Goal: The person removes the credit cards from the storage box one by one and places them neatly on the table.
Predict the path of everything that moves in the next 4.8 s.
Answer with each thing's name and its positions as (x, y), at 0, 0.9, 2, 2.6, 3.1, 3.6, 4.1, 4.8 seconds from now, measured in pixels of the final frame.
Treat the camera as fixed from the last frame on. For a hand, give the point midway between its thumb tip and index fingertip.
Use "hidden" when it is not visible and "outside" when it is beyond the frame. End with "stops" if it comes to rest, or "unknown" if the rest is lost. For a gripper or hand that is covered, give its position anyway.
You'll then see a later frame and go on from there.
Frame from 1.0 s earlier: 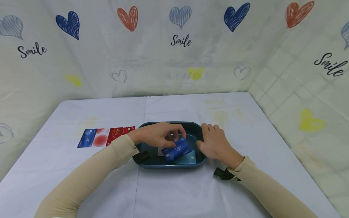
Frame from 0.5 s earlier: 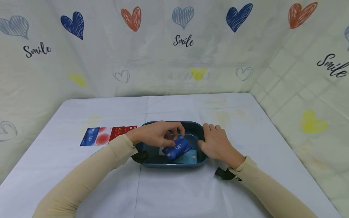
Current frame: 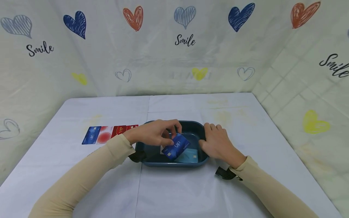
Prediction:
dark blue VIP card: (176, 147) (172, 145) (163, 143) (157, 142) (149, 141) (140, 142) (132, 142) (122, 140)
left hand: (182, 139) (176, 138) (166, 136) (160, 134) (150, 133) (141, 134) (132, 134) (122, 133)

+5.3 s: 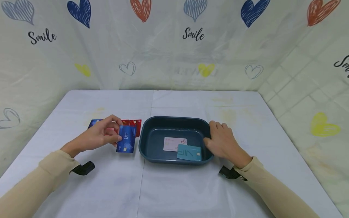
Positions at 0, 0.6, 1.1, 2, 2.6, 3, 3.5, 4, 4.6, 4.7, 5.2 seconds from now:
dark blue VIP card: (126, 139) (127, 146) (127, 148) (130, 149) (130, 148) (131, 149) (131, 149) (138, 151) stops
left hand: (126, 133) (127, 139) (129, 142) (130, 143) (130, 144) (130, 144) (129, 143) (128, 133) (132, 121) (133, 119) (142, 113)

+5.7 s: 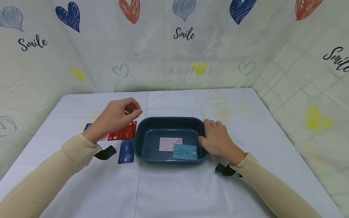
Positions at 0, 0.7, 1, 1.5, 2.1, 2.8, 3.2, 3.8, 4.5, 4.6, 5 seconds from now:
left hand: (144, 112) (156, 108) (163, 109) (175, 110) (182, 113) (191, 121) (194, 131) (192, 143) (193, 150) stops

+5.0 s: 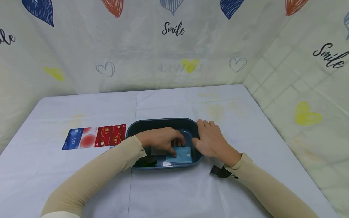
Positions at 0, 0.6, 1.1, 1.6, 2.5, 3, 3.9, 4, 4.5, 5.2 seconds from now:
left hand: (186, 152) (186, 154) (186, 152) (187, 155) (188, 154) (188, 151) (188, 147) (187, 147) (186, 146) (180, 145)

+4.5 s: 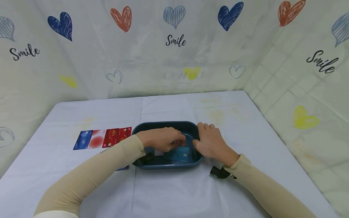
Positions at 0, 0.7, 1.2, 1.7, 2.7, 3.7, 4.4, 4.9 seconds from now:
teal VIP card: (176, 153) (175, 152) (174, 150) (173, 148) (169, 145) (160, 141) (149, 138) (140, 139)
left hand: (186, 147) (181, 146) (179, 145) (178, 143) (173, 140) (161, 136) (150, 132) (141, 134)

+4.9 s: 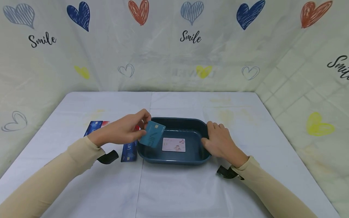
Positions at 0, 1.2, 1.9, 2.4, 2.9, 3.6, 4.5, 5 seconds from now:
teal VIP card: (152, 134) (131, 135) (119, 140) (115, 145) (113, 147) (112, 149) (114, 152) (114, 152)
left hand: (152, 129) (129, 130) (117, 135) (114, 140) (112, 143) (112, 145) (113, 145) (118, 132)

